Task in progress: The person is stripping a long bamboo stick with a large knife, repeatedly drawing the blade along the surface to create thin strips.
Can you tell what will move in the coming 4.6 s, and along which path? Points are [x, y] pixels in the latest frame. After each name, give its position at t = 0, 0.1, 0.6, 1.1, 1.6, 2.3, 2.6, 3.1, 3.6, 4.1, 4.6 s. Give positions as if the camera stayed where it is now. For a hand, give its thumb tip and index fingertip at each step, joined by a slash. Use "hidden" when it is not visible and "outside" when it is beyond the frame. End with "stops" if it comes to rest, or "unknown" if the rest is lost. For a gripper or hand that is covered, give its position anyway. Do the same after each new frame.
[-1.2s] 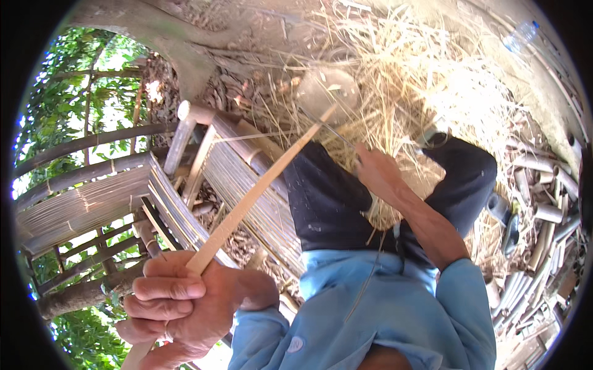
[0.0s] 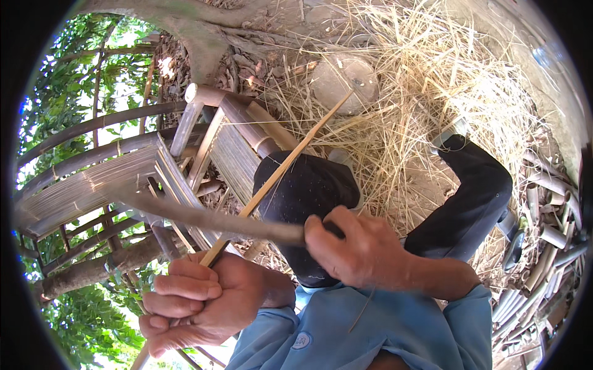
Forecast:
long bamboo stick: [263, 191] [261, 198] [257, 185] [268, 183] [272, 176] [259, 189] [261, 193] [273, 185] [279, 174] [228, 195] [248, 186]
large knife: [236, 225] [267, 198] [256, 187] [276, 171] [360, 97] [271, 142] [261, 163] [300, 140] [367, 103] [228, 200] [291, 135]
left hand: [155, 358]/[173, 320] [160, 362]/[170, 324] [143, 352]/[168, 321] [152, 351]/[171, 324] [133, 321]/[144, 306] [165, 347]/[174, 318] [173, 356]/[178, 321] [164, 351]/[171, 325] [139, 338]/[144, 312] [145, 323]/[151, 290] [147, 327]/[169, 306]
right hand: [323, 231]/[319, 217] [325, 219]/[324, 206] [334, 202]/[339, 196] [334, 190]/[335, 180] [372, 142]/[372, 135] [330, 181]/[340, 174] [318, 197]/[325, 190] [340, 168]/[346, 162] [389, 134]/[389, 120] [304, 216]/[307, 206] [334, 177]/[336, 170]

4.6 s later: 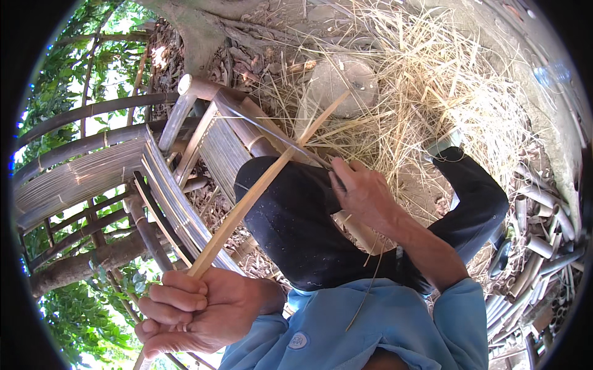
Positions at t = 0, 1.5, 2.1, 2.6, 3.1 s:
long bamboo stick: [248, 201] [259, 205] [268, 189] [279, 173] [201, 79]
large knife: [289, 142] [234, 233] [283, 147] [327, 119] [372, 108]
left hand: [150, 354]/[170, 331] outside/[182, 345] [156, 362]/[175, 345] [130, 348]/[158, 337] [238, 85]/[215, 67]
right hand: [332, 188]/[334, 180] [320, 240]/[318, 226] [336, 164]/[338, 156] [363, 149]/[357, 141] [386, 132]/[394, 130]

